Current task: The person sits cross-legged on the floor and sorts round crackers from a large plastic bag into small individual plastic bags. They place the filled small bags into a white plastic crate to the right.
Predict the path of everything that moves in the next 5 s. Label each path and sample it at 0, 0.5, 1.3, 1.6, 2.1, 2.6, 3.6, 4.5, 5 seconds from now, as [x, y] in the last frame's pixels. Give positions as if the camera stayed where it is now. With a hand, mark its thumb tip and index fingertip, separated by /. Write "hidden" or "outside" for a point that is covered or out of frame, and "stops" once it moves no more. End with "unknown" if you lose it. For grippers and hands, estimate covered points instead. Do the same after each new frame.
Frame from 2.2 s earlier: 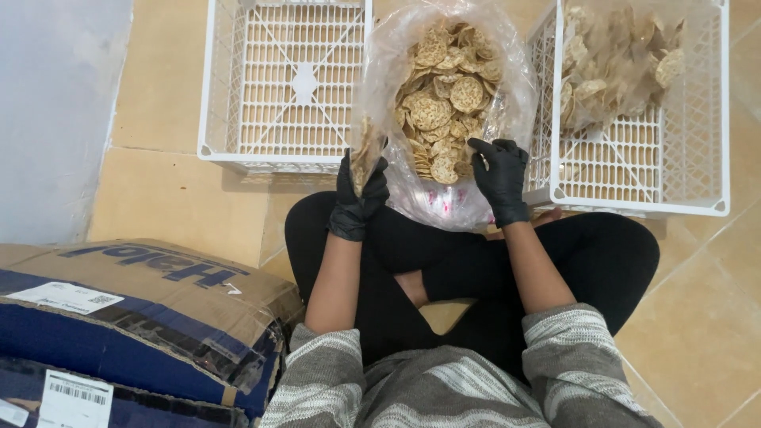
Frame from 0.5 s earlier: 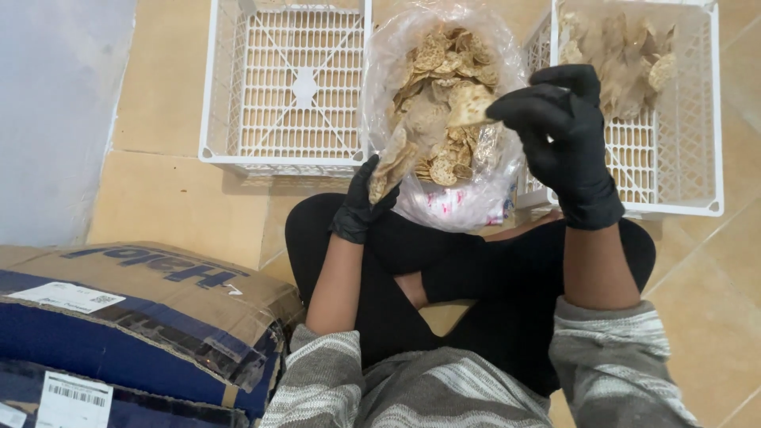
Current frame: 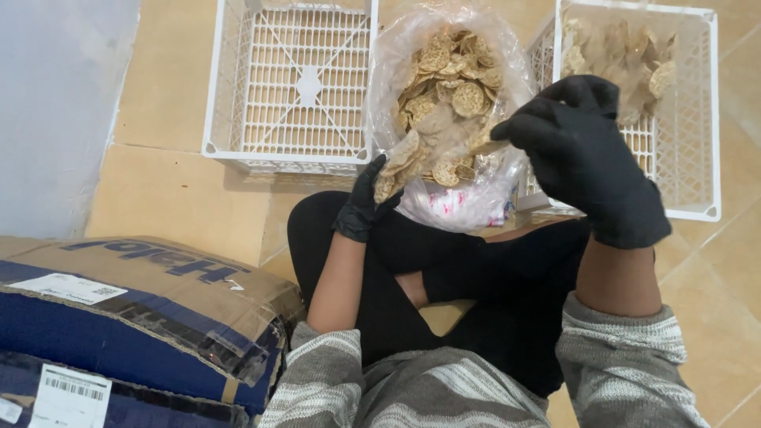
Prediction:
round tan cracker: [487, 143] [478, 133] [441, 149] [443, 145] [444, 145] [446, 147] stops
left hand: [383, 159]/[401, 157] [397, 191]/[387, 158] [385, 153]/[397, 159] [390, 164]/[407, 160] [393, 176]/[400, 163] [387, 164]/[407, 163] [386, 165]/[405, 162] [386, 168]/[400, 164] [388, 173]/[397, 162]
right hand: [530, 132]/[496, 134] [508, 122]/[487, 124] [457, 155]/[458, 157] [463, 146]/[457, 149] [463, 139]/[461, 142] [467, 132]/[464, 132] [468, 131]/[469, 130] [468, 138]/[460, 141] [468, 145]/[466, 151]

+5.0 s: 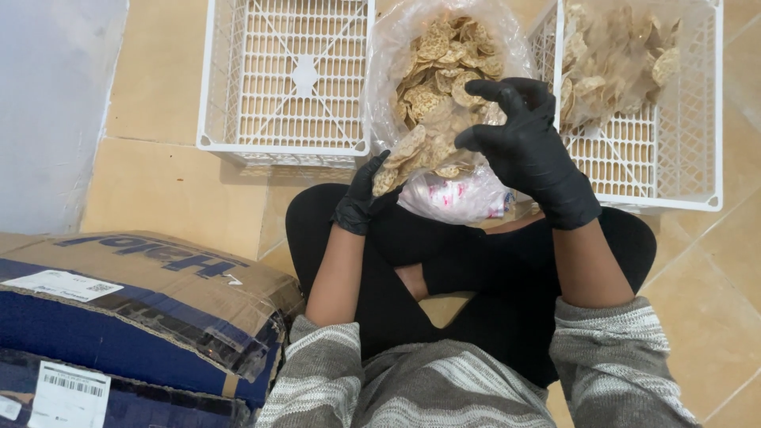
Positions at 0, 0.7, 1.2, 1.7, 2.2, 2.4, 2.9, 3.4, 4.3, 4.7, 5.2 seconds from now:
small clear bag of crackers: [409, 152] [410, 155] [405, 158] [388, 149] [410, 149] [409, 149] [424, 154] [380, 161] [304, 164] [314, 162] [318, 158]
left hand: [387, 165]/[395, 153] [392, 166]/[403, 154] [389, 147]/[404, 154] [374, 144]/[393, 152] [386, 151]/[403, 150] [387, 152]/[403, 148] [399, 153]/[413, 149] [390, 143]/[411, 147] [307, 131]/[333, 128] [295, 128]/[322, 122] [265, 140]/[290, 126]
right hand: [469, 135]/[467, 142] [452, 146]/[450, 146] [449, 151]/[440, 129] [500, 113]/[493, 79] [446, 158]/[447, 133] [442, 160]/[451, 107] [452, 148]/[450, 143] [386, 197]/[393, 192] [435, 178]/[430, 162] [433, 149]/[433, 130] [437, 100]/[430, 82]

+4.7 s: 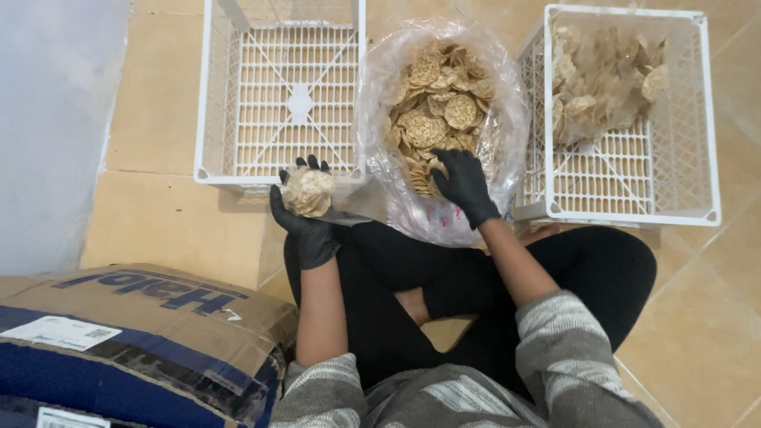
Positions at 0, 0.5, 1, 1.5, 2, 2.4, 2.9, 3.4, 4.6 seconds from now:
small clear bag of crackers: [310, 193] [314, 189] [311, 186] [345, 177] [377, 183] [395, 187] [394, 194] [399, 195] [430, 218]
round golden cracker: hidden hidden [463, 123] [462, 185] [476, 189] [534, 172] [538, 209] [563, 219] [471, 249]
left hand: [291, 160]/[317, 153] [261, 174]/[285, 158] [253, 192]/[278, 185] [289, 191]/[302, 171] [316, 187]/[330, 172] [325, 192]/[347, 181] [325, 199]/[340, 177] [332, 197]/[369, 163] [356, 196]/[373, 173]
right hand: [429, 171]/[427, 152] [431, 122]/[423, 105] [456, 147]/[454, 132] [456, 207]/[458, 189] [482, 200]/[487, 184] [542, 185]/[563, 168] [587, 205]/[568, 210] [601, 212]/[589, 223] [495, 265]/[496, 247]

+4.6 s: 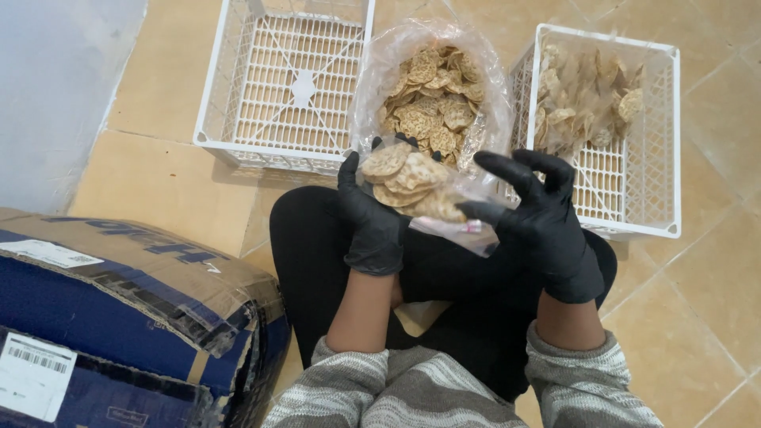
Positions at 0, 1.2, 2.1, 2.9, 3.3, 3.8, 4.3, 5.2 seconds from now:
small clear bag of crackers: [410, 182] [356, 175] [372, 168] [367, 164] [367, 163] [373, 172] [380, 176] [391, 173]
round pale cracker: hidden hidden hidden hidden [442, 140] [484, 175] [511, 181] [500, 167]
left hand: [345, 159]/[364, 143] [320, 151]/[335, 146] [332, 143]/[347, 143] [325, 130]/[345, 136] [329, 133]/[351, 131] [326, 148]/[351, 136] [318, 167]/[342, 149] [331, 157]/[357, 144]
right hand: [463, 222]/[465, 205] [432, 191]/[432, 171] [405, 173]/[407, 165] [455, 151]/[457, 140] [443, 131]/[442, 121] [507, 194]/[518, 170] [547, 199]/[538, 174] [515, 207]/[513, 173]

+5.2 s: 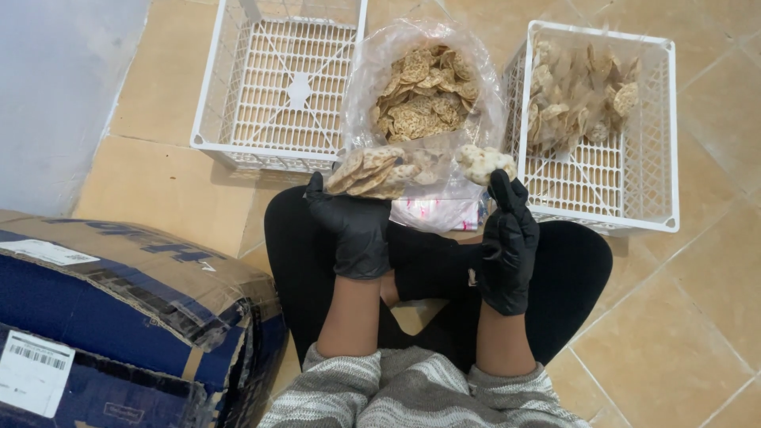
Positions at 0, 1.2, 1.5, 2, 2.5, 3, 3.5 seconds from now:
round pale cracker: [485, 164] [434, 169] [428, 172] [432, 172] stops
left hand: [315, 157]/[343, 144] [331, 167]/[348, 154] [331, 163]/[345, 154] [332, 161]/[345, 154] [335, 160]/[345, 152] [341, 161]/[344, 153] [335, 177]/[348, 156]
right hand: [501, 204]/[499, 170] [448, 215]/[455, 182] [436, 210]/[445, 183] [450, 202]/[451, 185] [455, 199]/[457, 183] stops

